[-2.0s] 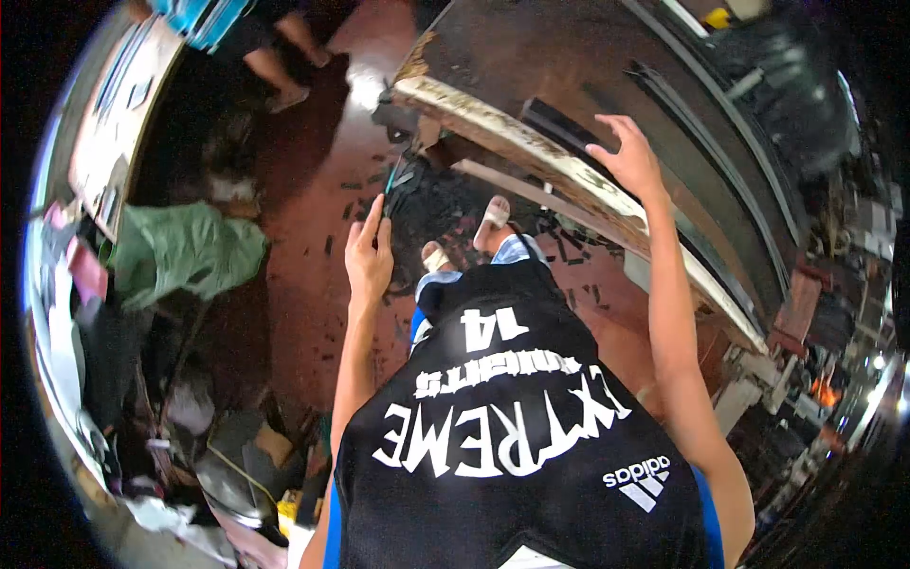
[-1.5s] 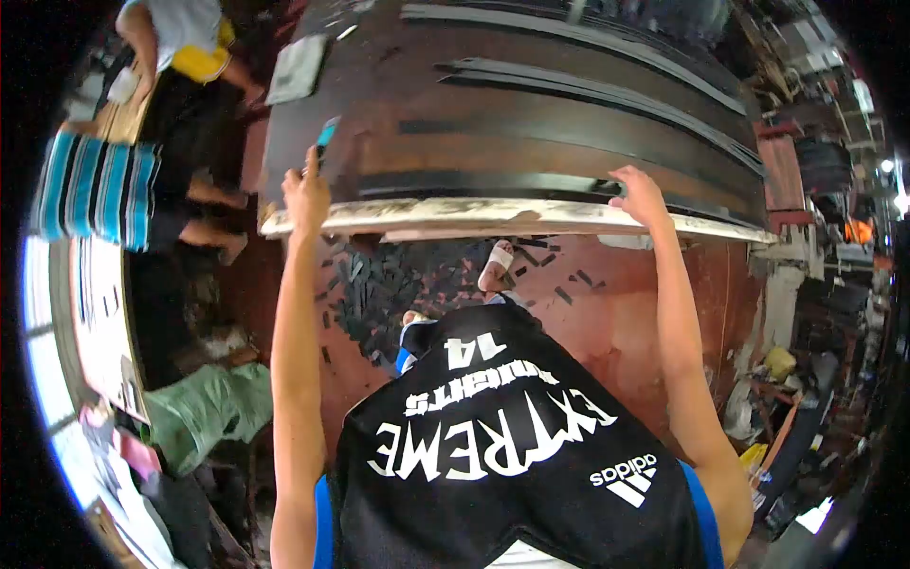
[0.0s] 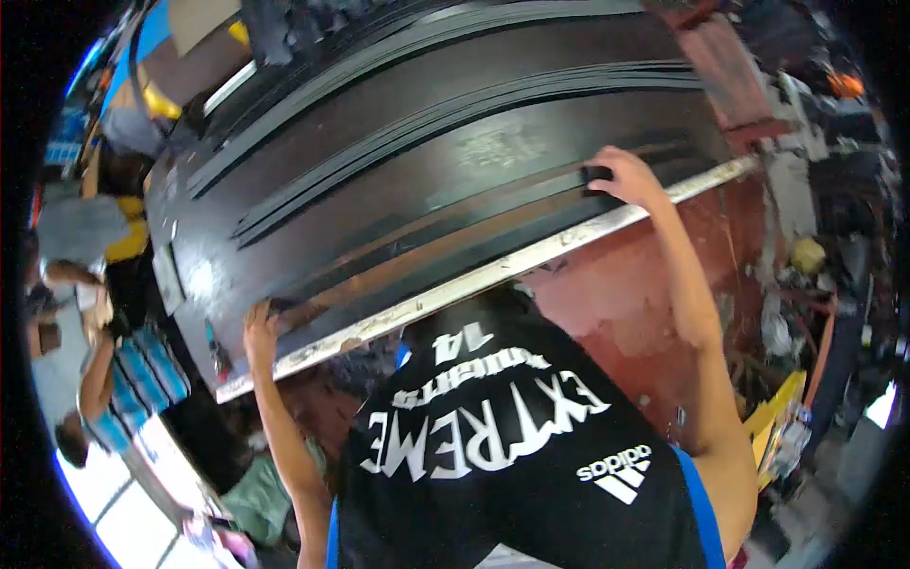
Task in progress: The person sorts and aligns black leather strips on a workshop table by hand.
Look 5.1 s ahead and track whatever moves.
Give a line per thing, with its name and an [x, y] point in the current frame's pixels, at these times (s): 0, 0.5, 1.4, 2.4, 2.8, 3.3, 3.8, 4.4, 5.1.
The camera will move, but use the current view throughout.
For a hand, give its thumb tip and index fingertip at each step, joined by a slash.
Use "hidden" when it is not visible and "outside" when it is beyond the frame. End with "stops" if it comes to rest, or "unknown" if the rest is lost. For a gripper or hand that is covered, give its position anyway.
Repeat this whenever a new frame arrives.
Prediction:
bundle of black leather strips: [452, 232] [450, 264] [424, 273] [421, 234] [374, 95] [371, 93] [369, 96] [437, 65] [460, 54]
left hand: [273, 318]/[267, 302] [332, 333]/[326, 300] [330, 334]/[314, 321] [270, 341]/[246, 332] [245, 194]/[225, 192] [271, 165]/[251, 156] [276, 157]/[254, 152] stops
right hand: [590, 191]/[591, 168] [598, 219]/[584, 194] [601, 220]/[591, 195] [663, 170]/[673, 141] [590, 37]/[603, 19] [555, 44]/[566, 27] [554, 35]/[563, 15] [562, 31]/[570, 11] [598, 25]/[620, 3]

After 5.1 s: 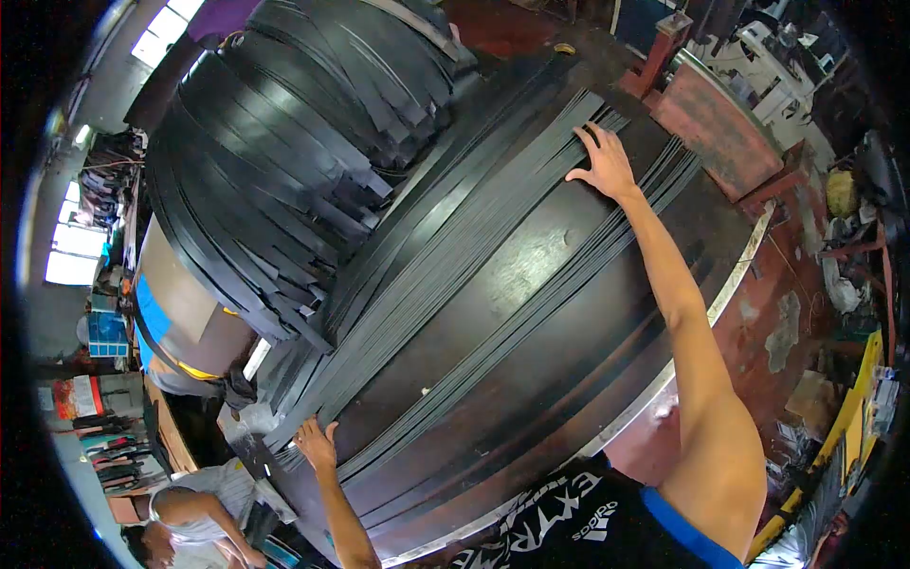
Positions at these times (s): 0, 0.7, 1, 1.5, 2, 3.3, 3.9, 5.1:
bundle of black leather strips: [448, 273] [427, 299] [401, 322] [370, 365] stops
left hand: [335, 422]/[311, 417] [335, 423]/[309, 412] [334, 429]/[302, 414] [327, 445]/[295, 433] [297, 460]/[268, 452] [285, 470]/[277, 463] [291, 467]/[281, 462] [290, 463]/[276, 457]
right hand: [568, 174]/[579, 127] [559, 181]/[573, 127] [548, 192]/[565, 136] [355, 428]/[322, 404] [311, 452]/[277, 424] [306, 446]/[279, 418] unknown

